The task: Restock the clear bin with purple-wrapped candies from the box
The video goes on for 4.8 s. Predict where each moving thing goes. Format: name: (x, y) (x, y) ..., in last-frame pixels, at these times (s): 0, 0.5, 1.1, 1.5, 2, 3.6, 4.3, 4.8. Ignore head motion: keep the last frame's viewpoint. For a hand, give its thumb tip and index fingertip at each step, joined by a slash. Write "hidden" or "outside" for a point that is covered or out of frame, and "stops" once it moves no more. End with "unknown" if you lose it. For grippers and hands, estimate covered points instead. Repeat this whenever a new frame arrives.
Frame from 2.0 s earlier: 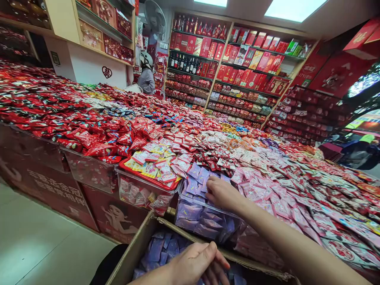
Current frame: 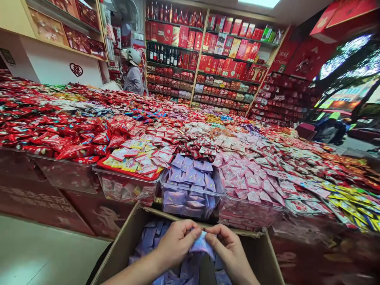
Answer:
purple-wrapped candy: (202, 244) (205, 234) (203, 242) (209, 231) (180, 166) hidden hidden hidden
purple-wrapped candy: hidden hidden hidden hidden hidden (192, 255) (202, 235) (195, 251)
left hand: (202, 231)/(203, 239) (207, 242)/(203, 216) (202, 229)/(201, 234) (196, 219)/(201, 225) (200, 238)/(201, 235) (197, 264)/(196, 255) (201, 224)/(203, 226) (200, 241)/(200, 228)
right hand: (207, 237)/(207, 237) (215, 237)/(217, 223) (211, 255)/(215, 232) (219, 238)/(209, 231) (181, 175)/(180, 175) (189, 265)/(190, 260) (211, 229)/(210, 235) unknown

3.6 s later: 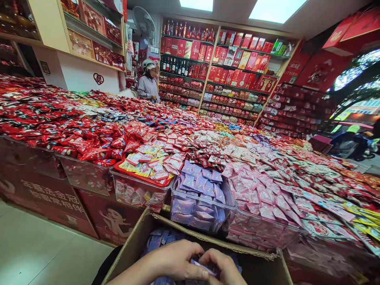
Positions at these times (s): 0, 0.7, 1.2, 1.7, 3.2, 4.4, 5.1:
purple-wrapped candy: (202, 268) (213, 247) (205, 263) (219, 198) hidden hidden hidden
purple-wrapped candy: hidden hidden hidden hidden hidden (203, 242) (191, 248)
red and white candy packet: hidden hidden hidden hidden hidden (191, 178) (194, 219)
left hand: (208, 278)/(205, 268) (213, 235)/(214, 237) (212, 253)/(211, 239) (211, 238)/(210, 246) (203, 230)/(211, 252) (202, 231)/(203, 232) (194, 226)/(198, 228)
right hand: (198, 278)/(199, 273) (222, 242)/(221, 248) unknown

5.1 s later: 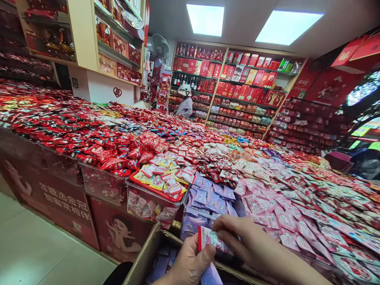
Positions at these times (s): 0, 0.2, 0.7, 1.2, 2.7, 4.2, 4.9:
purple-wrapped candy: (211, 276) (209, 270) (209, 255) (209, 248) hidden hidden hidden
red and white candy packet: (213, 241) (209, 231) (187, 156) hidden hidden hidden hidden
left hand: (214, 249)/(217, 252) (209, 236)/(212, 248) (204, 232)/(211, 235) (204, 228)/(205, 224) (214, 252)/(220, 240) unknown
right hand: (220, 232)/(216, 237) (215, 236)/(213, 228) (189, 153)/(187, 151) (195, 179)/(196, 182) (209, 192)/(207, 195) (232, 277)/(231, 281) unknown

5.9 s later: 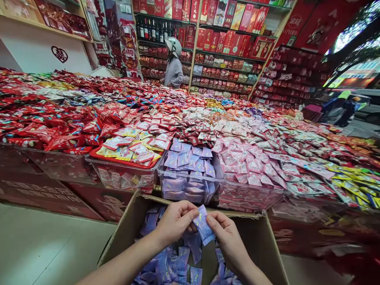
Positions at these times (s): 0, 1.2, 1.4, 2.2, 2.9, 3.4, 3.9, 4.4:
purple-wrapped candy: (204, 225) (199, 218) (201, 218) (201, 157) hidden hidden hidden hidden
left hand: (201, 211)/(199, 215) (201, 214)/(194, 219) (203, 217)/(196, 223) (197, 227)/(204, 233) (202, 234)/(205, 242) (204, 240)/(204, 246) stops
right hand: (208, 217)/(206, 223) (203, 233)/(204, 220) (203, 235)/(203, 221) (206, 163)/(205, 167) (185, 166)/(183, 162) (181, 172)/(177, 174) (176, 183)/(176, 181) (176, 192)/(177, 185)

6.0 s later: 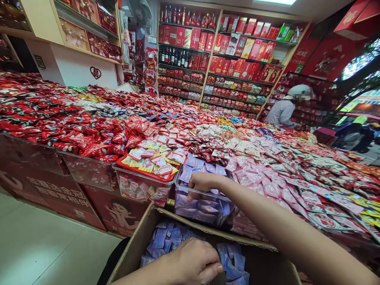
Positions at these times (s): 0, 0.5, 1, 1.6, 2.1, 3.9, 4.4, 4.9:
purple-wrapped candy: hidden hidden hidden hidden hidden hidden (218, 254) (224, 263)
left hand: (220, 271)/(215, 272) (196, 280)/(193, 270) (196, 266)/(196, 251) (223, 241)/(231, 257) (217, 237)/(220, 220) (201, 266)/(205, 247) outside/(220, 244) (223, 245)/(217, 250)
right hand: (187, 202)/(190, 200) outside outside/(198, 281) (228, 236)/(228, 249) (217, 266)/(217, 251) unknown

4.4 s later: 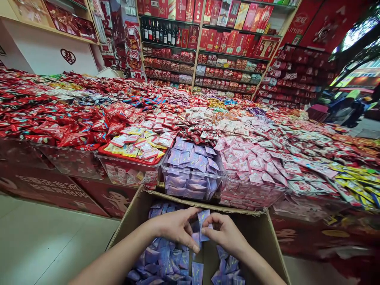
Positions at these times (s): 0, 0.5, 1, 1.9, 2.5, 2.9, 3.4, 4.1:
purple-wrapped candy: (204, 225) (207, 231) (209, 225) (206, 224) (207, 232) (204, 231) stops
left hand: (198, 255)/(206, 216) (206, 217)/(202, 221) (205, 217)/(201, 221) (204, 219)/(201, 223) (204, 226)/(200, 228) (201, 228)/(199, 227) stops
right hand: (204, 231)/(203, 230) (208, 235)/(205, 216) (209, 224)/(205, 220) (207, 222)/(205, 223) (199, 169)/(196, 171) (179, 173)/(177, 173) (180, 181)/(183, 176) (182, 184)/(185, 178)

